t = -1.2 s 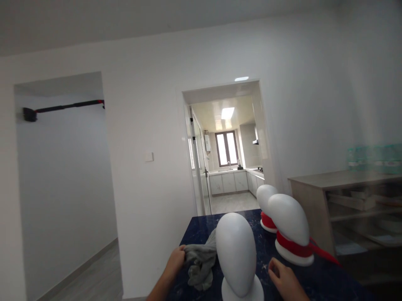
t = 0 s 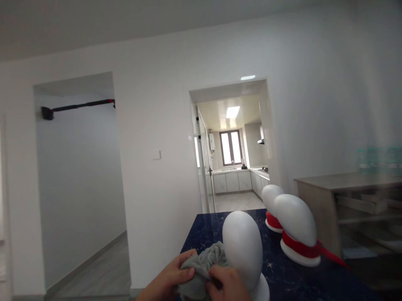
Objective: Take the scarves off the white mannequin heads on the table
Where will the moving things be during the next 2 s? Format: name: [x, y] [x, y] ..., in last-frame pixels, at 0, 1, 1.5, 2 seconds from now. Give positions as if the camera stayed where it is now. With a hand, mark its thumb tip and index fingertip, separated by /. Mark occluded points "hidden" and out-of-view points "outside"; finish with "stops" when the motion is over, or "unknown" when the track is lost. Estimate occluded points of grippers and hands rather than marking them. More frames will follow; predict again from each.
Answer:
grey scarf: [202, 269] [206, 282] [209, 280] [238, 257]
left hand: [195, 270]/[195, 270] outside [210, 275]/[206, 299] [201, 190]/[210, 185]
right hand: [208, 289]/[208, 290] outside/[215, 287] outside [268, 268]/[264, 263]

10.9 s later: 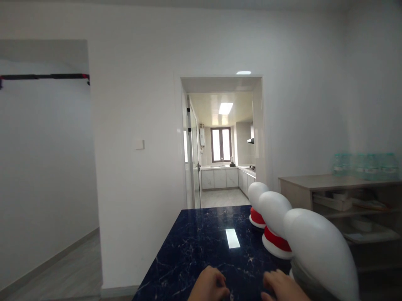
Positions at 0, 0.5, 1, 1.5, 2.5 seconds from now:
left hand: [224, 288]/[225, 290] [217, 276]/[219, 259] stops

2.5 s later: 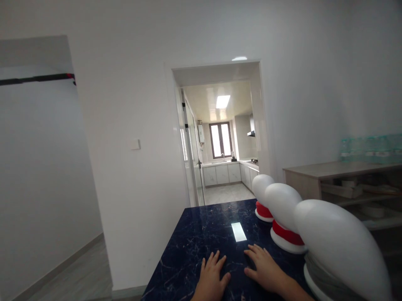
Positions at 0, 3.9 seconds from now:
white mannequin head: [339, 253] [227, 216]
grey scarf: [322, 280] [272, 257]
left hand: [228, 276]/[226, 257] [211, 253]/[207, 238]
right hand: [246, 272]/[244, 252] [223, 233]/[230, 220]

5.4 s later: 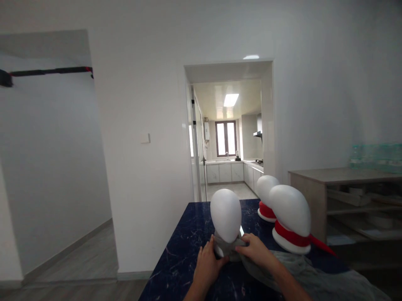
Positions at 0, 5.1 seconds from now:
white mannequin head: [226, 221] [190, 202]
left hand: [223, 259]/[213, 236] [195, 215]/[189, 208]
right hand: [239, 248]/[241, 253] [267, 247]/[265, 247]

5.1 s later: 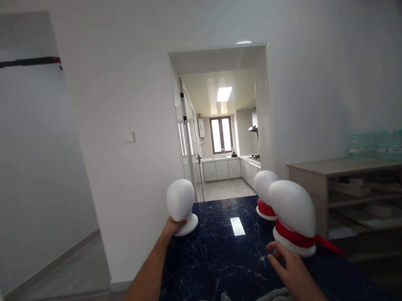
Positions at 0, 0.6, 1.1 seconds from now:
right hand: [269, 254]/[266, 253] [284, 241]/[282, 237] [324, 222]/[315, 219]

